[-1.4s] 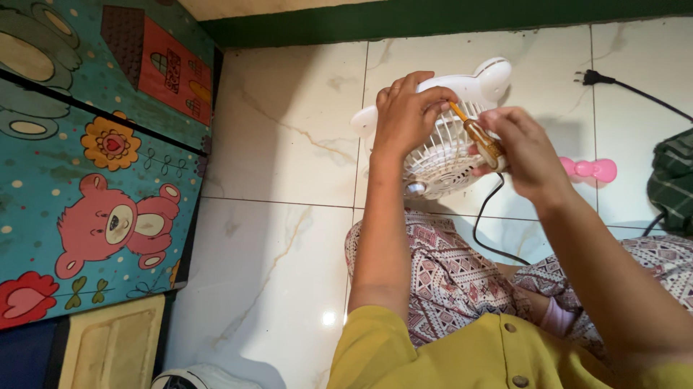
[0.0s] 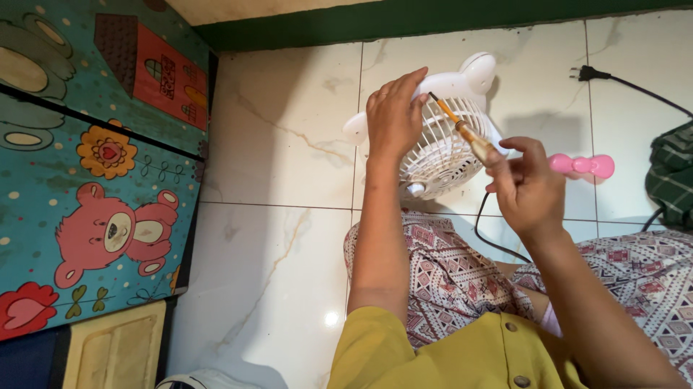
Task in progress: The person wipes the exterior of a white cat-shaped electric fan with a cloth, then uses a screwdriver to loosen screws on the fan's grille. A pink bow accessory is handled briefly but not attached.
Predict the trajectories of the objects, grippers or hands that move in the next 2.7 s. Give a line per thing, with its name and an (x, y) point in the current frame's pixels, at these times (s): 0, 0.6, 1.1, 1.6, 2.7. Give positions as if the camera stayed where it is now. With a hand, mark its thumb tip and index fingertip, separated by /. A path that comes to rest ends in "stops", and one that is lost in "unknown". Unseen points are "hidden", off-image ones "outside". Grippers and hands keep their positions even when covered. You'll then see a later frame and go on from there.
left hand: (421, 97)/(423, 70) (423, 98)/(426, 70) (423, 98)/(426, 72) (424, 99)/(426, 72) (435, 108)/(442, 100)
right hand: (493, 157)/(502, 144) (480, 161)/(494, 132) (491, 147)/(504, 132) (478, 160)/(497, 139) (483, 163)/(472, 158)

